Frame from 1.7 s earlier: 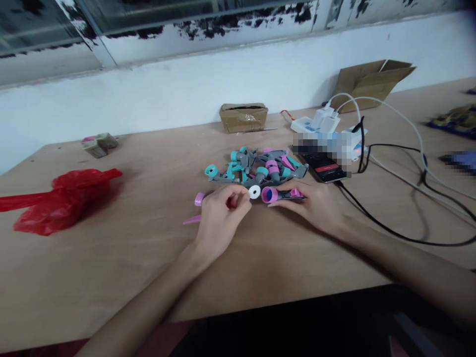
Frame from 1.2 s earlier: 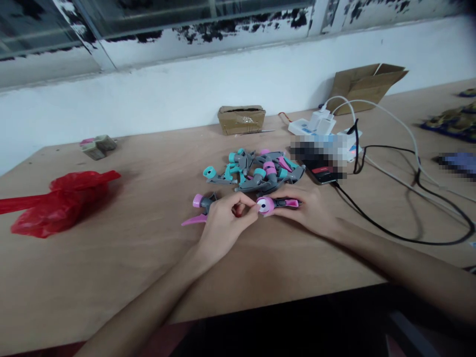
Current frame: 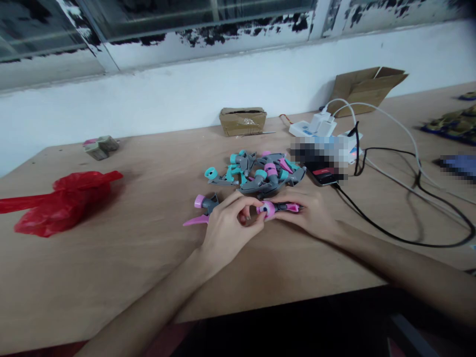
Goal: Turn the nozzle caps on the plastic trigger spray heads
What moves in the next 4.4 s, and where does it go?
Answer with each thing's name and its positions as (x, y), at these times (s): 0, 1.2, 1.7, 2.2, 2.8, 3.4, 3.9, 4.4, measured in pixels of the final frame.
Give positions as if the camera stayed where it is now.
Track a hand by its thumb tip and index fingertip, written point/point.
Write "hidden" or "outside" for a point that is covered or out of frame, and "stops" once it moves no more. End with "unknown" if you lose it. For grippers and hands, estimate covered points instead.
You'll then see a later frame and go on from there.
pink and grey trigger spray head: (279, 208) (278, 207) (279, 212) (208, 211) (217, 214) stops
teal and grey trigger spray head: (220, 178) (220, 178) (220, 178) (220, 178) (220, 178) (219, 178) (268, 187) (282, 196)
left hand: (260, 214)/(262, 210) (261, 209)/(261, 214) (262, 219)/(261, 208) (193, 210)/(184, 196) (205, 214)/(201, 201) (218, 182)/(217, 166) (272, 192)/(258, 194) (268, 201)/(273, 204)
right hand: (272, 218)/(268, 207) (271, 216)/(268, 204) (269, 222)/(262, 203) (266, 221)/(264, 196) (265, 219)/(264, 201) (267, 216)/(266, 201) (273, 217)/(284, 170) (274, 208)/(271, 184)

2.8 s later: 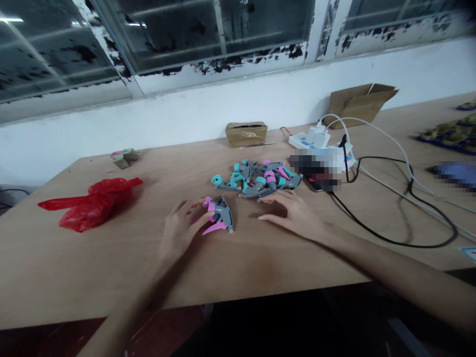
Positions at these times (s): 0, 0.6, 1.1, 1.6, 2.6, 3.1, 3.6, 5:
teal and grey trigger spray head: (225, 183) (224, 183) (264, 190) (276, 198) (275, 206) (273, 213) (279, 222) (276, 212)
left hand: (211, 214)/(208, 203) (223, 187)/(223, 173) (267, 194)/(256, 197) (264, 202)/(270, 206) (268, 209)/(268, 203) (265, 215)/(268, 210) (266, 226)/(272, 221) (262, 216)/(266, 209)
right hand: (263, 219)/(263, 204) (264, 216)/(265, 203) (268, 216)/(277, 176) (270, 209)/(268, 188) (273, 211)/(266, 198) (271, 220)/(269, 207) (276, 228)/(273, 213) (274, 218)/(277, 209)

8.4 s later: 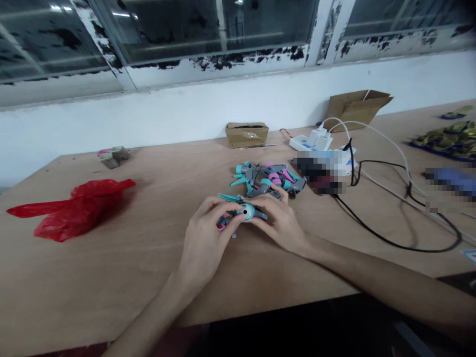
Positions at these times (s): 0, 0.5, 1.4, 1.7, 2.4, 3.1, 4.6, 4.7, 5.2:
pink and grey trigger spray head: (226, 223) (226, 223) (226, 223) (226, 223) (226, 223) (226, 223) (215, 220) stops
teal and grey trigger spray head: (254, 212) (254, 212) (251, 220) (251, 222) (248, 227) (218, 207) (222, 194) stops
teal and grey trigger spray head: (248, 177) (248, 177) (248, 177) (248, 177) (248, 177) (248, 177) (232, 161) (239, 172) (284, 234)
left hand: (241, 216)/(243, 213) (240, 217)/(239, 218) (237, 228)/(243, 229) (239, 226)/(241, 223) (238, 234)/(235, 237) (202, 211)/(205, 212) (227, 161)/(222, 153) (235, 174)/(230, 165) (282, 226)/(267, 218)
right hand: (250, 218)/(246, 206) (251, 217)/(248, 208) (247, 227)/(247, 220) (247, 229)/(247, 220) (246, 236)/(243, 225) (213, 219)/(218, 206) (217, 254)/(212, 210) (237, 251)/(227, 226) (273, 238)/(265, 215)

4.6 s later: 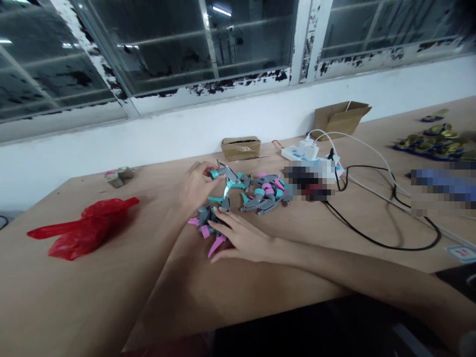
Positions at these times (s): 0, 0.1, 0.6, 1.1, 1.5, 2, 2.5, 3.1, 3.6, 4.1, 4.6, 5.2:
teal and grey trigger spray head: (227, 177) (233, 187) (277, 241) (279, 239) (281, 243) (278, 238) (276, 238) (275, 238) (279, 224) (275, 233) stops
small white round gasket: hidden hidden hidden hidden hidden hidden hidden hidden (260, 222) (266, 231) (267, 233) hidden
left hand: (223, 177)/(218, 170) (230, 188)/(225, 180) (275, 234)/(262, 227) (270, 240)/(262, 231) (269, 244)/(264, 241) (270, 240)/(268, 236) (265, 242)/(266, 236) (260, 238)/(261, 239) (254, 226)/(256, 230) (262, 232)/(256, 236) (263, 236)/(264, 233) (264, 237)/(266, 236)
right hand: (217, 264)/(212, 223) (233, 260)/(224, 237) (267, 246)/(260, 224) (274, 244)/(263, 227) (276, 254)/(265, 235) (271, 247)/(264, 232) (271, 241)/(262, 231) (271, 238)/(264, 228) (273, 233)/(268, 216) (272, 242)/(266, 223) stops

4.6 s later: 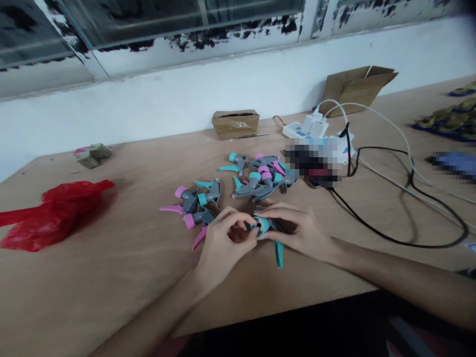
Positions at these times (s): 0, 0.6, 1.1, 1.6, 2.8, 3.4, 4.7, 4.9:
teal and grey trigger spray head: (270, 228) (271, 228) (268, 226) (266, 220) (195, 197) (188, 204) stops
teal and grey trigger spray head: (238, 162) (238, 162) (238, 162) (238, 162) (238, 162) (241, 158) (266, 231) (268, 233)
left hand: (254, 230)/(255, 227) (255, 231)/(257, 230) (250, 227)/(254, 228) (244, 226)/(249, 231) (263, 249)/(251, 267) (253, 235)/(258, 247) (253, 235)/(257, 223) (254, 235)/(256, 224)
right hand: (264, 238)/(257, 219) (263, 236)/(257, 218) (259, 237)/(254, 218) (254, 232)/(249, 217) (182, 202)/(179, 176) (232, 160)/(236, 154) (258, 238)/(248, 229) (259, 239)/(249, 230)

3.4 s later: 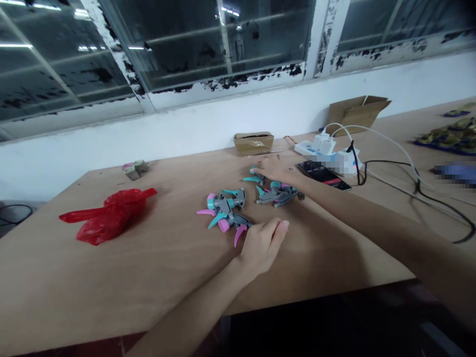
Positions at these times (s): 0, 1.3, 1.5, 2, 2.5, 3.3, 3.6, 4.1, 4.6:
teal and grey trigger spray head: (262, 169) (291, 226) stops
left hand: (284, 224)/(287, 238) (280, 229)/(283, 218) (282, 230)/(283, 219) (280, 231)/(284, 218) (287, 227)/(285, 218) (285, 231)/(283, 225) (282, 231)/(283, 224) (279, 232)/(286, 223) (277, 229)/(278, 232)
right hand: (255, 171)/(257, 166) (286, 232)/(276, 224) (286, 233)/(277, 225) (285, 232)/(276, 224) (286, 232)/(274, 218) (284, 236)/(274, 223) (286, 235)/(274, 224) (286, 232)/(277, 224) (288, 224)/(278, 216)

